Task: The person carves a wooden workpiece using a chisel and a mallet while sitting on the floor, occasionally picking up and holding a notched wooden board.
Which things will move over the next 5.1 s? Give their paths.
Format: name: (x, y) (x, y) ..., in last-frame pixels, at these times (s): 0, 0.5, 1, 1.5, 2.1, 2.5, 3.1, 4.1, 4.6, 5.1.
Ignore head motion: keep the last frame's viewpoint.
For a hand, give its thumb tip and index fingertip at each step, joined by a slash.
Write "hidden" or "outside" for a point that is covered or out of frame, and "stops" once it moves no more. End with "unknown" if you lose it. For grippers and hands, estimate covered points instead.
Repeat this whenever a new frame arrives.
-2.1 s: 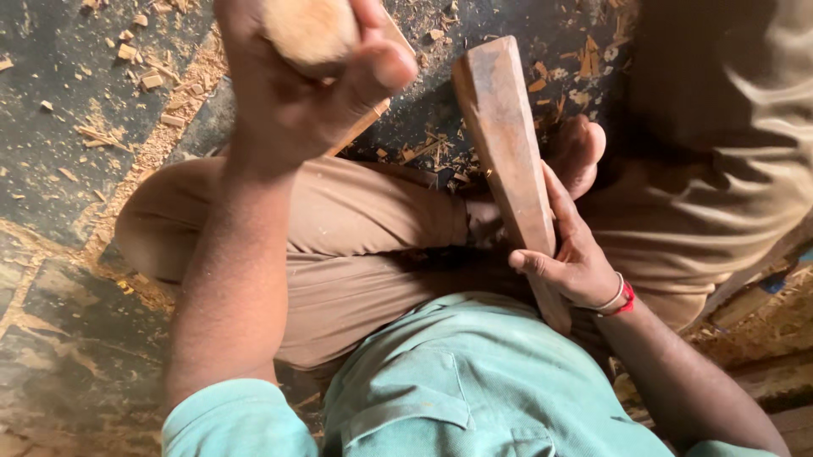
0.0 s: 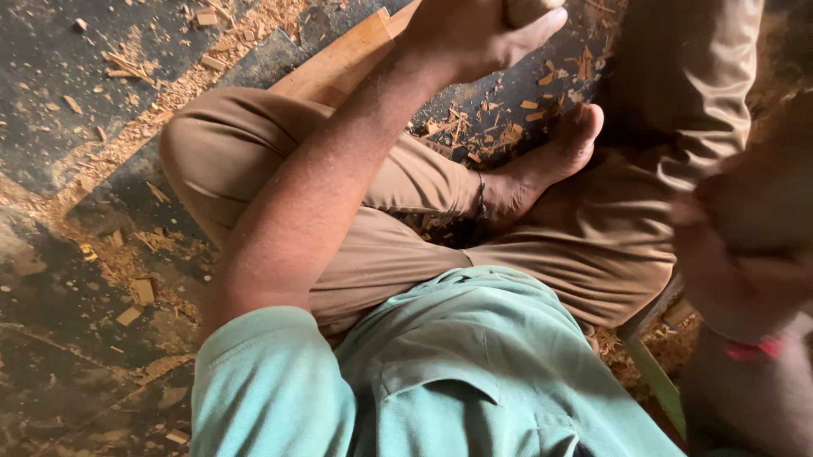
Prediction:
tapered wooden mallet: (769, 190) (787, 205) (744, 60) (604, 34) (542, 23) (488, 38) (476, 26) (636, 112) (619, 53) (619, 53)
wide chisel with wooden handle: (531, 10) (503, 18) outside outside (433, 10) hidden hidden (347, 20) (543, 98) (458, 55)
notched wooden board with tenon: (349, 57) (349, 57) (349, 57) (349, 57) (349, 57) (349, 57) (349, 57) (349, 57) (368, 65) (338, 24)
left hand: (554, 21)/(531, 19) (529, 36)/(511, 10) (490, 18)/outside (477, 3)/outside (469, 18)/(470, 3) (452, 27)/(441, 43) (432, 47)/(436, 28) (402, 12)/outside (393, 134)/(384, 6) (369, 79)/outside
right hand: (636, 184)/(726, 120) (609, 165)/(686, 79) (635, 192)/outside (587, 166)/(718, 41) (571, 165)/(681, 42) (573, 178)/(630, 66) (568, 177)/(616, 76) (619, 175)/(651, 133) (531, 158)/(539, 101) (484, 103)/(486, 60)

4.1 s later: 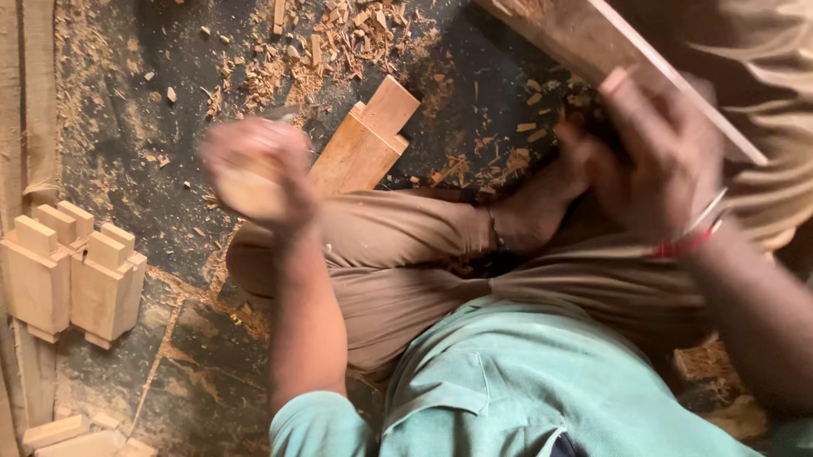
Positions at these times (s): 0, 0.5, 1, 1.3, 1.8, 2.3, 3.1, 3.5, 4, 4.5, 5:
tapered wooden mallet: (610, 51) (548, 9) stops
wide chisel with wooden handle: (258, 171) (473, 110) (405, 96) (409, 107) (412, 110) (413, 112) (414, 114) (365, 106) (416, 112) (418, 117) (362, 103)
notched wooden board with tenon: (361, 147) (348, 137) (327, 106) (336, 114) (340, 114) (338, 115) (333, 111) (338, 121) (345, 119) stops
left hand: (293, 140)/(274, 142) (386, 184)/(323, 102) (363, 139)/(280, 98) (368, 130)/(290, 104) (369, 130)/(293, 109) (367, 132)/(290, 108) (363, 132)/(287, 110) (353, 134)/(293, 114) (370, 140)/(296, 119) (369, 141)/(299, 124) (374, 145)/(307, 116)
right hand: (593, 141)/(600, 88) (487, 167)/(473, 112) (449, 121)/(428, 88) (451, 131)/(422, 98) (452, 130)/(418, 100) (455, 131)/(421, 101) (453, 141)/(422, 107) (406, 132)/(370, 96) (456, 134)/(426, 105) (458, 140)/(428, 110) (418, 132)/(381, 101)

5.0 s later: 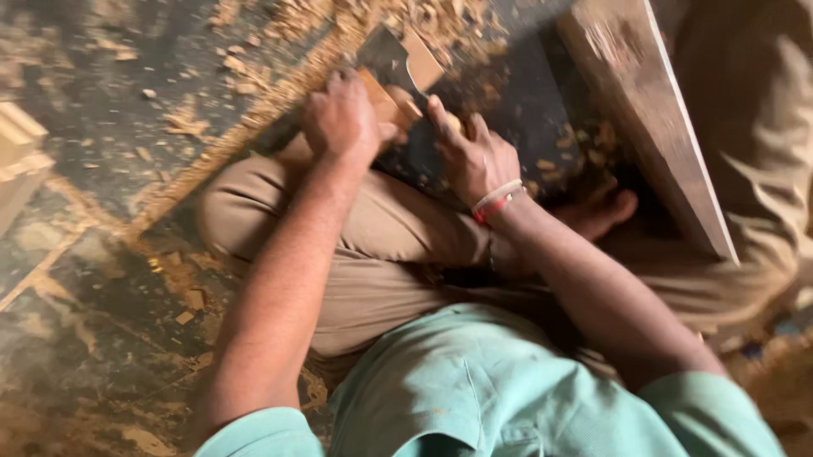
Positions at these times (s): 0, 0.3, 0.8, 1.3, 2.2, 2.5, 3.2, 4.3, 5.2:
wide chisel with wooden handle: (419, 95) (484, 126) (471, 147) (467, 145) (462, 131) (434, 101) (443, 114) (444, 119) (449, 130)
left hand: (401, 136)/(342, 72) (401, 141)/(339, 80) (402, 137)/(337, 69) (401, 130)/(342, 84) (395, 125)/(330, 69) (398, 128)/(334, 72) (397, 129)/(334, 74) (393, 131)/(325, 78) (391, 133)/(329, 70)
right hand: (456, 149)/(442, 106) (499, 176)/(495, 131) (496, 192)/(484, 149) (490, 189)/(477, 143) (483, 173)/(465, 129) (464, 152)/(446, 104) (473, 166)/(456, 119) (472, 163)/(450, 118) (468, 169)/(450, 121)

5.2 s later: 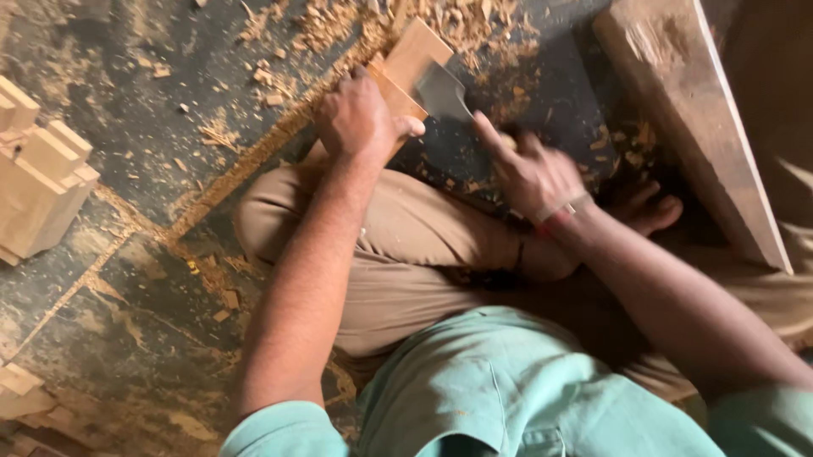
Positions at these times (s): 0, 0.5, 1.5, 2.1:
wide chisel with wooden handle: (473, 118) (417, 75) (456, 101) (429, 86)
left hand: (416, 124)/(352, 66) (416, 126)/(355, 65) (420, 132)/(354, 82) (414, 133)/(356, 73)
right hand: (494, 157)/(472, 109) (471, 136)/(444, 81) (495, 156)/(472, 107) (475, 143)/(452, 94)

